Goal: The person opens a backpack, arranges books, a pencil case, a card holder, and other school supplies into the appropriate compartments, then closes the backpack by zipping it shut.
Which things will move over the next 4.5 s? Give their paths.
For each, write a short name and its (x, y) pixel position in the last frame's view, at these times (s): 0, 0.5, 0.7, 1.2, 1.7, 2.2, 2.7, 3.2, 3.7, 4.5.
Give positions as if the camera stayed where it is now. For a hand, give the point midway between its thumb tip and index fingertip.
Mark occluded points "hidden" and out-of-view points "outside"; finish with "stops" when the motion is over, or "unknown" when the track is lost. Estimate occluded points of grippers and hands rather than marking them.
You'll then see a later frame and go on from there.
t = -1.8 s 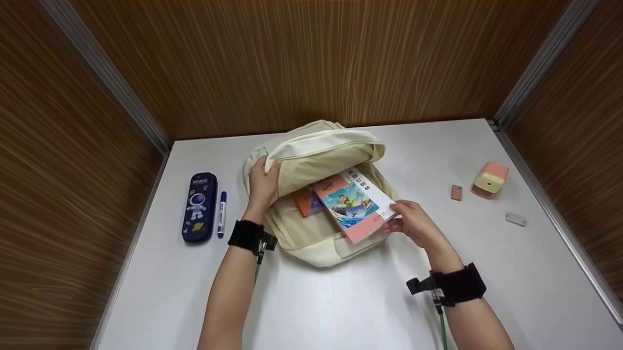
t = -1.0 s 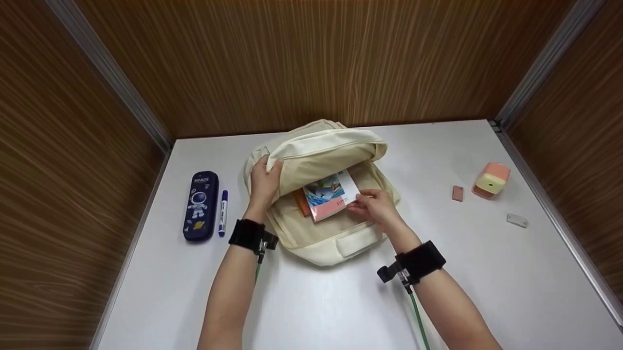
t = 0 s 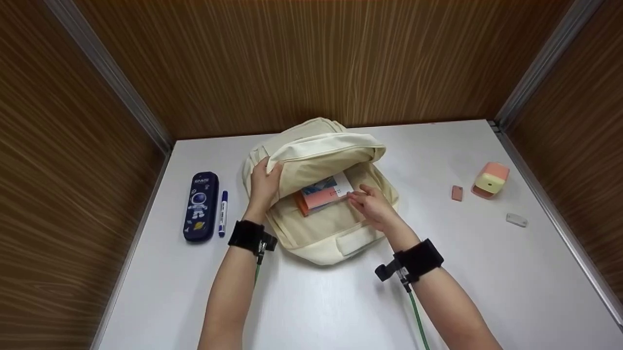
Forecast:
cream backpack: (321, 189) (319, 189) (319, 189) (318, 188) (317, 188) (317, 188) (324, 189) (331, 189) (337, 187) (338, 187)
left hand: (285, 156) (295, 164) (302, 177) (305, 197) (304, 197) (315, 207) (314, 207) (315, 205) (319, 200) (278, 184)
right hand: (363, 188) (390, 165) (384, 163) (369, 196) (363, 185) (358, 192) (361, 202) (365, 214) (341, 197) unknown

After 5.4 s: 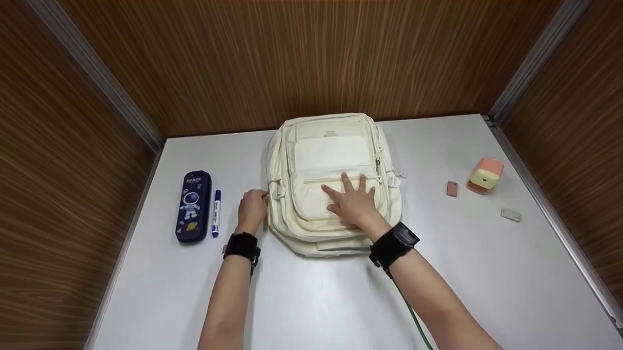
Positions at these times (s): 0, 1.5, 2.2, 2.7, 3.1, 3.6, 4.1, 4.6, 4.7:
left hand: (274, 193) (280, 229) (288, 235) (300, 238) (300, 234) (296, 233) (289, 222) (288, 212) (286, 212)

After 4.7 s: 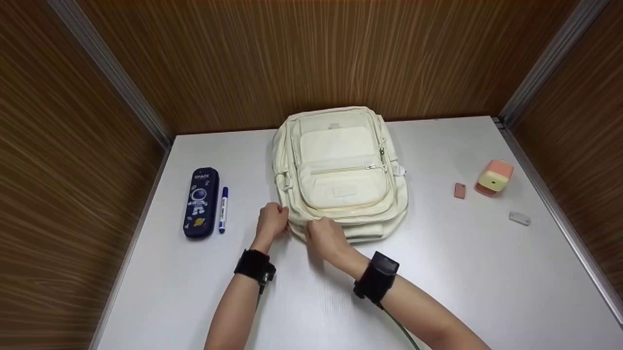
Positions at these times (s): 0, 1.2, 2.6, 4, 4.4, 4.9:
left hand: (292, 210) (291, 208) (354, 215) (352, 222) (364, 220) (363, 221)
right hand: (318, 232) (350, 229) (368, 226) (402, 222) (403, 221) (413, 206)

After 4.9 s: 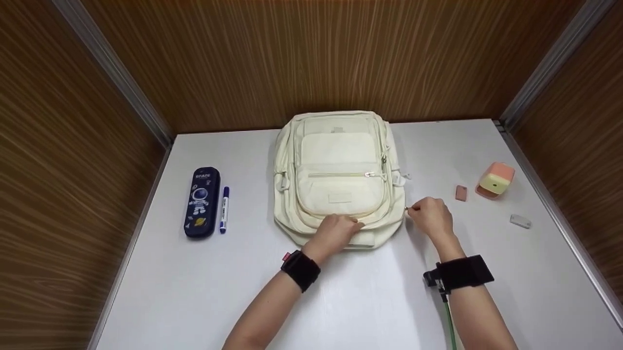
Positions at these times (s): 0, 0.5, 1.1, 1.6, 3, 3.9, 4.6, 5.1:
left hand: (365, 224) (365, 228) (355, 239) (357, 231) (358, 222) unknown
right hand: (416, 210) (417, 198) (411, 187) (410, 179) (397, 171) (395, 183) (395, 184) (400, 195)

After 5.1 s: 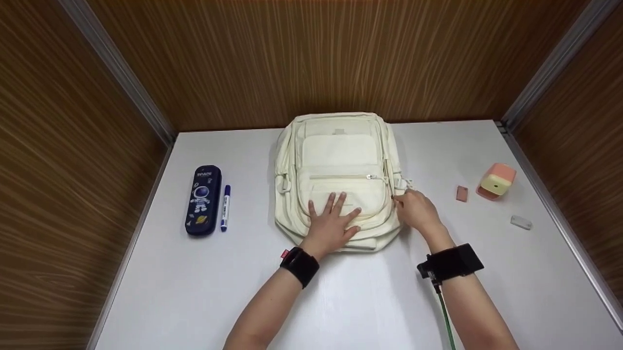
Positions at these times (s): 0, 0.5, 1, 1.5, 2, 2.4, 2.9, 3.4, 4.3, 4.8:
left hand: (365, 215) (356, 209) (347, 203) (345, 198) (345, 195) (345, 195) (345, 195) (343, 213) (347, 228) (329, 228)
right hand: (400, 197) (400, 207) (401, 202) (401, 209) (389, 220) (374, 222) (354, 226) (354, 231) (356, 220) (357, 220)

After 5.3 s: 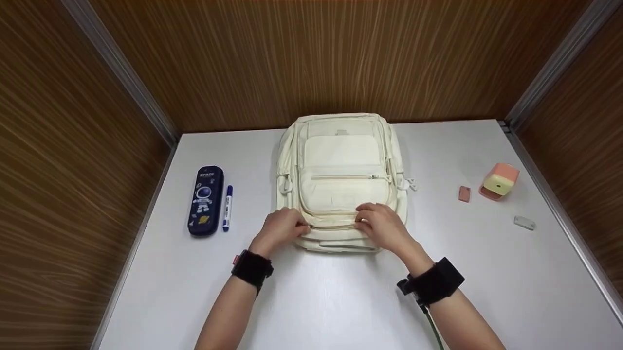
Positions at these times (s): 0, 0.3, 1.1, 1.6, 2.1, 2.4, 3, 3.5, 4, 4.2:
left hand: (314, 227) (306, 225) (296, 207) (293, 191) (294, 175) (296, 172) (341, 199) (328, 206) (317, 178) unknown
right hand: (360, 222) (363, 226) (368, 230) (369, 229) (370, 228) (371, 225) (369, 211) (369, 211) (386, 187) unknown

